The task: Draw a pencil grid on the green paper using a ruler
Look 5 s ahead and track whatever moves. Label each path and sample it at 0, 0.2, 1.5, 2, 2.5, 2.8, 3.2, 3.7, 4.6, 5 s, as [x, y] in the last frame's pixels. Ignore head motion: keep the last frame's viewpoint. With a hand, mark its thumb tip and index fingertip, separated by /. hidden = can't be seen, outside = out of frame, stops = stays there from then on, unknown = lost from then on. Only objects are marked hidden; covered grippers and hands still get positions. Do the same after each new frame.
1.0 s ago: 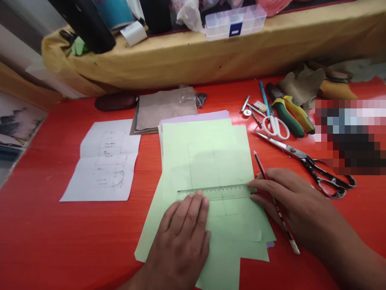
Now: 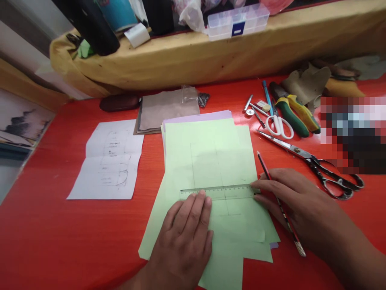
red pencil: [280, 204] [280, 204] [279, 202] [279, 203] [290, 203] [323, 220] [287, 205] [221, 192] stops
clear plastic ruler: [220, 193] [219, 193] [219, 192] [219, 193] [219, 193] [219, 196] [216, 196] [214, 194] stops
right hand: [259, 193]/[251, 187] [258, 193]/[251, 187] [258, 192]/[251, 186] [258, 192]/[251, 186] [263, 190]/[256, 183] [276, 193]/[256, 185] [249, 184]/[238, 209] [193, 186]/[200, 204] [189, 187]/[197, 203] [192, 189]/[199, 205]

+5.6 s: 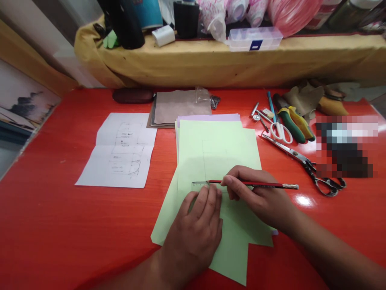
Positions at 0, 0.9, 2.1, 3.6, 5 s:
red pencil: [252, 184] [275, 184] [298, 184] [313, 184] [314, 186]
clear plastic ruler: [223, 188] [225, 187] [229, 187] stops
right hand: [224, 176]/[231, 194] [244, 175]/[250, 193] [264, 174]/[268, 192] [278, 171]/[275, 187] [281, 171]/[274, 186]

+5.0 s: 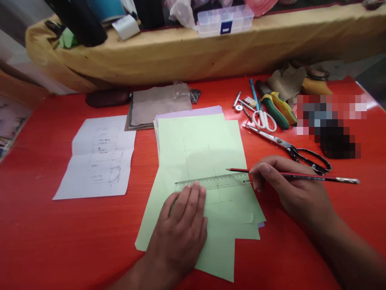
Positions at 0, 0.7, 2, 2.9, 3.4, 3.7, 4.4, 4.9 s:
red pencil: [291, 176] [285, 186] [261, 186] [271, 195] [264, 193] [220, 213] [219, 214] [250, 213]
clear plastic ruler: [212, 183] [213, 186] [218, 192] [217, 175] [215, 202] [200, 212] [205, 216] [205, 216]
green paper sheet with pencil grid: [204, 172] [204, 172] [204, 172] [204, 181] stops
left hand: [204, 212]/[206, 189] [203, 215]/[206, 191] [204, 215]/[214, 201] [207, 218]/[206, 196] [203, 214]/[207, 204] [233, 273]/[233, 249] [215, 244]/[198, 253] [229, 266]/[228, 251]
right hand: [259, 163]/[255, 179] [255, 178]/[247, 174] [245, 186]/[239, 183] [255, 186]/[253, 200] [249, 188]/[232, 181] [214, 212]/[195, 200] [216, 239]/[203, 210] [233, 219]/[228, 233]

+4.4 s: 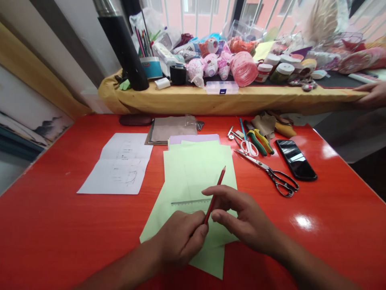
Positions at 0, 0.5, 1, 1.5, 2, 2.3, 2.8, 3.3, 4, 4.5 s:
red pencil: [213, 201] [232, 199] [258, 183] [264, 193] [249, 199] [248, 198] [243, 181] [239, 179] [233, 181] [227, 181]
left hand: [210, 223]/[196, 234] [218, 226]/[218, 231] unknown
right hand: [211, 211]/[203, 195] [221, 197]/[219, 214] [245, 178]/[237, 189] [237, 184]/[237, 197] [226, 189]/[221, 195] [222, 188]/[219, 192] [216, 183]/[218, 191] [217, 179]/[218, 187] [211, 180]/[213, 187] [211, 181]/[213, 188]

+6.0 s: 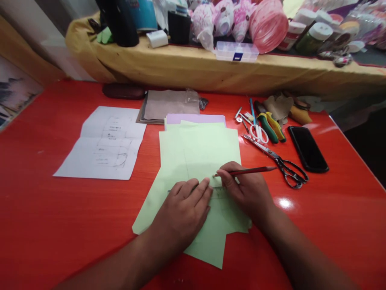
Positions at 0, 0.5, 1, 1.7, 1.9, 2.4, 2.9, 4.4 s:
red pencil: [245, 172] [266, 159] [278, 152] [252, 161] [253, 153] [249, 155] [239, 153] [234, 158]
clear plastic ruler: [202, 194] [210, 193] [214, 191] [210, 189] [215, 188] [215, 182] [220, 175] [211, 177]
green paper sheet with pencil grid: [201, 176] [202, 179] [202, 181] [198, 181] [192, 186] [188, 187] [195, 182] [189, 184]
left hand: [209, 202]/[213, 187] [208, 202]/[213, 188] [205, 199]/[212, 188] [199, 191]/[200, 170] [202, 193]/[197, 171] [211, 203]/[204, 195] [212, 189]/[219, 178] [196, 188]/[208, 177]
right hand: [218, 170]/[218, 178] [245, 156]/[241, 172] [260, 158]/[251, 179] [246, 160]/[233, 164] [255, 155]/[236, 152] [249, 158]/[239, 143] [239, 156]/[232, 153] [233, 160]/[230, 155]

